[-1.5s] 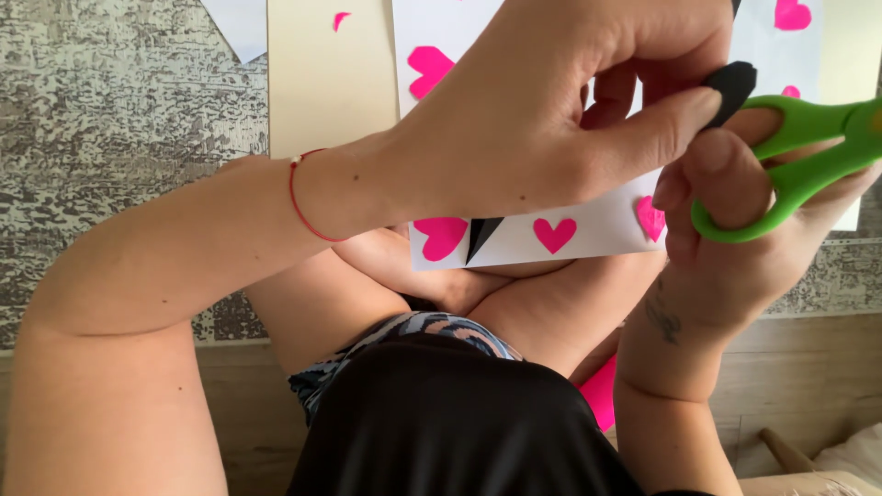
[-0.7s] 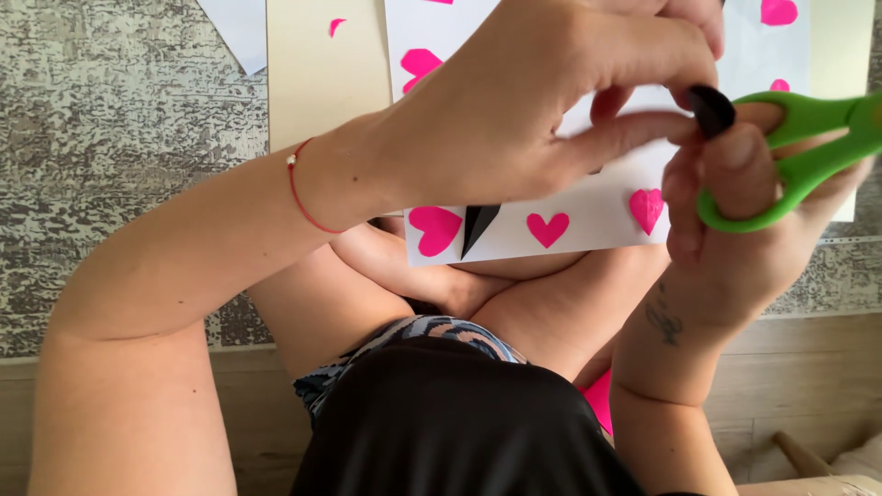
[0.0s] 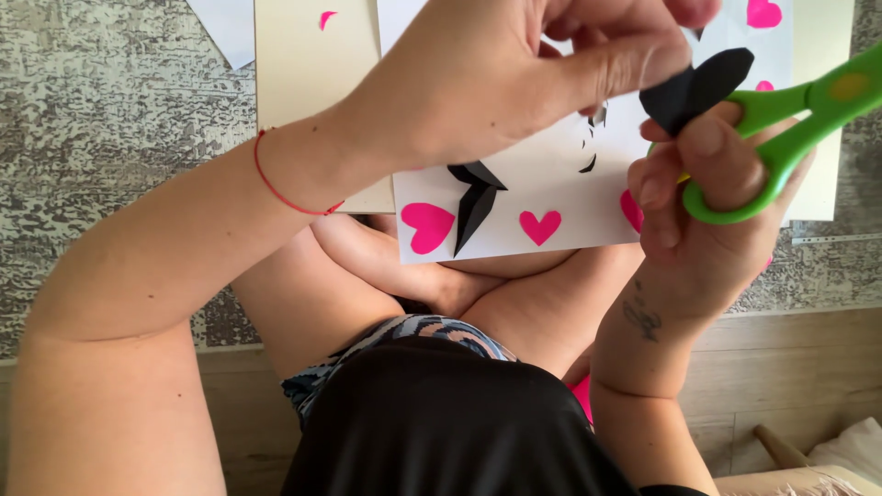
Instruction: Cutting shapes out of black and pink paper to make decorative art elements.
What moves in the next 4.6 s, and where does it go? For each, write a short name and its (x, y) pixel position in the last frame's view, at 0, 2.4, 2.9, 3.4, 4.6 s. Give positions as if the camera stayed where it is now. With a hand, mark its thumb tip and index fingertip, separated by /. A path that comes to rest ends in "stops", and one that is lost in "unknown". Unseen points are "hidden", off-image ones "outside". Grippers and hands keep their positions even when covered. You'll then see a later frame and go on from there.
green scissors: (827, 107) (800, 165) (793, 192) (800, 178) (827, 119)
black paper heart: (693, 91) hidden hidden hidden outside
small folded black paper heart: hidden (605, 39) (605, 39) (605, 39) (722, 91)
right hand: (719, 122)/(699, 165) (755, 131)/(735, 156) (764, 150)/(736, 167) (764, 132)/(739, 151) (699, 116)/(705, 122)

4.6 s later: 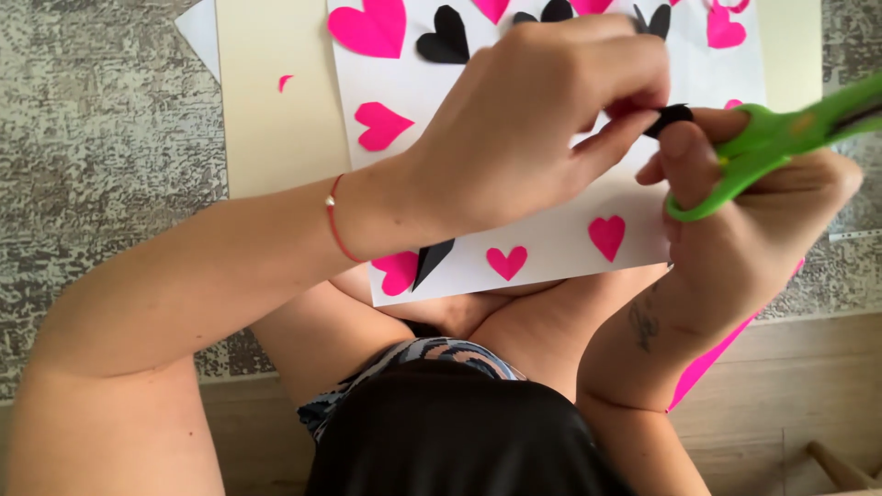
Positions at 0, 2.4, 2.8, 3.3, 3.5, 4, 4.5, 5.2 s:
green scissors: (788, 134) (727, 205) (658, 158) (724, 167) (698, 165) (722, 165) (695, 181) (600, 260)
small folded black paper heart: (670, 118) (655, 91) stops
folded black paper heart: hidden (454, 214) (513, 173) (588, 155) (560, 157) (556, 141) (555, 167) (538, 158)
left hand: (646, 110)/(642, 99) (426, 209)/(427, 191) (464, 163)/(461, 150) (519, 164)/(503, 170) (511, 172)/(501, 173) (500, 159)/(483, 160) (518, 200)/(505, 191) (526, 193)/(520, 205)
right hand: (665, 137)/(676, 140) (660, 199)/(660, 189) (559, 178)/(568, 154) (598, 179)/(621, 189) (601, 174)/(605, 191) (608, 165)/(635, 173) (584, 195)/(610, 204) (573, 333)/(586, 253)

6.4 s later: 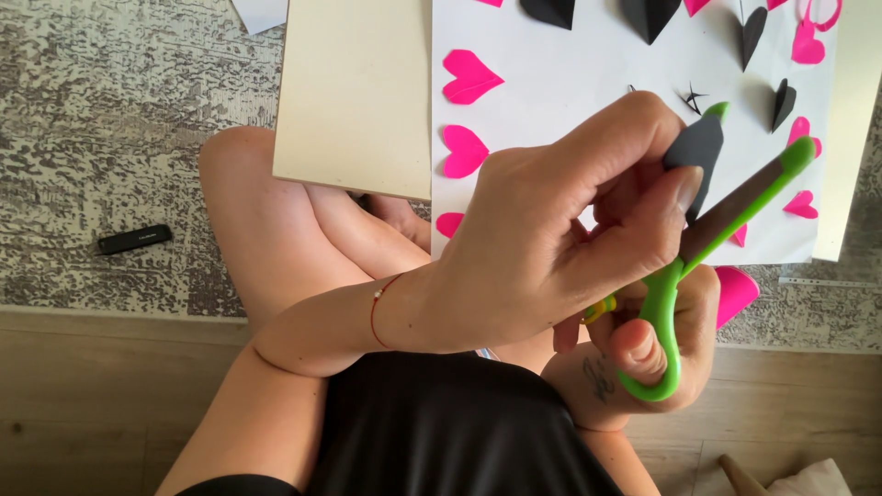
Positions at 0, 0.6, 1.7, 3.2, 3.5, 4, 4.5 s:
folded black paper heart: (695, 157) (692, 151) (698, 155) (690, 160) (689, 167) (679, 168) (671, 167)
left hand: (687, 193)/(649, 203) (683, 192)/(642, 199) (692, 193)/(651, 204) (681, 186)/(644, 205) (681, 195)/(634, 223) (673, 198)/(646, 215) (667, 202)/(641, 211)
right hand: (658, 345)/(607, 336) (638, 358)/(595, 321) (654, 345)/(608, 339) (652, 327)/(601, 330) (633, 314)/(600, 313) (649, 338)/(608, 318) (639, 330)/(595, 321)

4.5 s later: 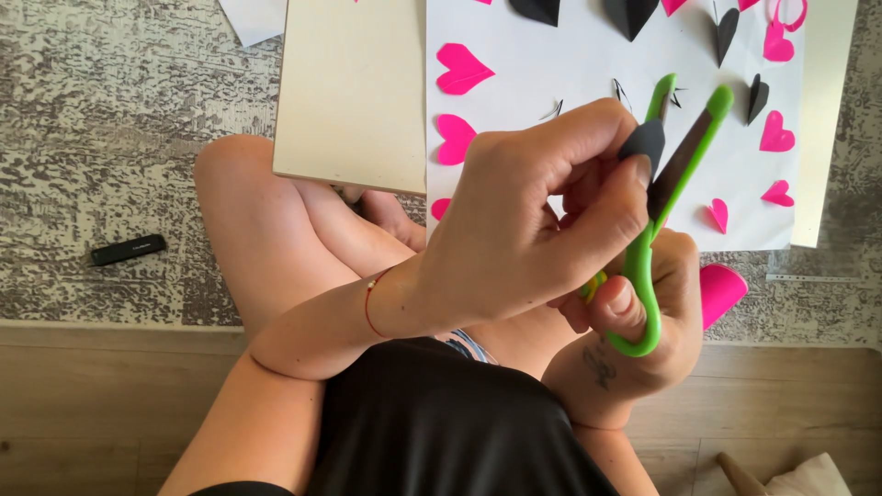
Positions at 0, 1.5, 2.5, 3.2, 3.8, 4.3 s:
green scissors: (645, 234) (628, 228) (631, 237) (632, 234) (624, 228) (633, 216)
folded black paper heart: (644, 146) (628, 168) (628, 181) (628, 177) (622, 174) (642, 159)
left hand: (641, 178)/(618, 189) (614, 182)/(574, 210) (611, 195)/(573, 221) (612, 196)/(568, 223) (609, 182)/(567, 208) (626, 173)/(604, 209)
right hand: (621, 299)/(582, 303) (607, 292)/(572, 300) (613, 310)/(577, 303) (614, 302)/(572, 298) (609, 292)/(569, 294) (602, 281)/(575, 293)

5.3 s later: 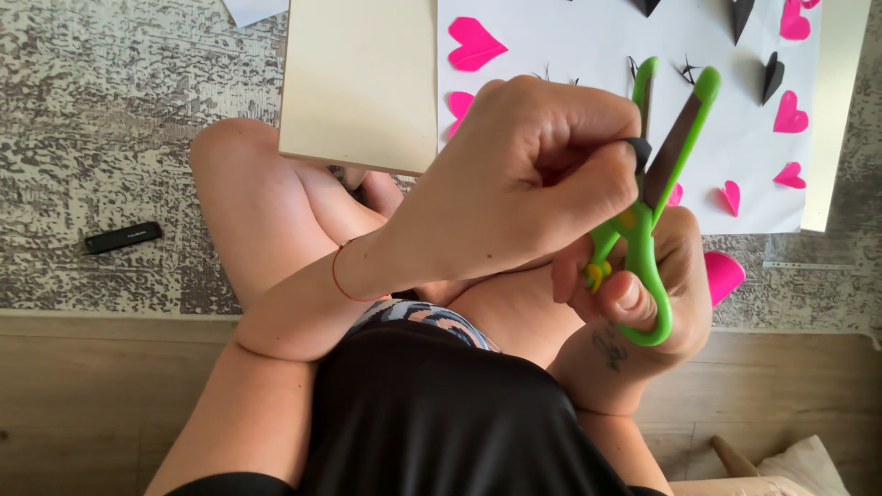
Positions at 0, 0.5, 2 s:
left hand: (624, 166)/(574, 195) (624, 165)/(569, 193) (622, 134)/(568, 167)
right hand: (631, 293)/(576, 286) (636, 285)/(576, 289) (615, 279)/(582, 293)

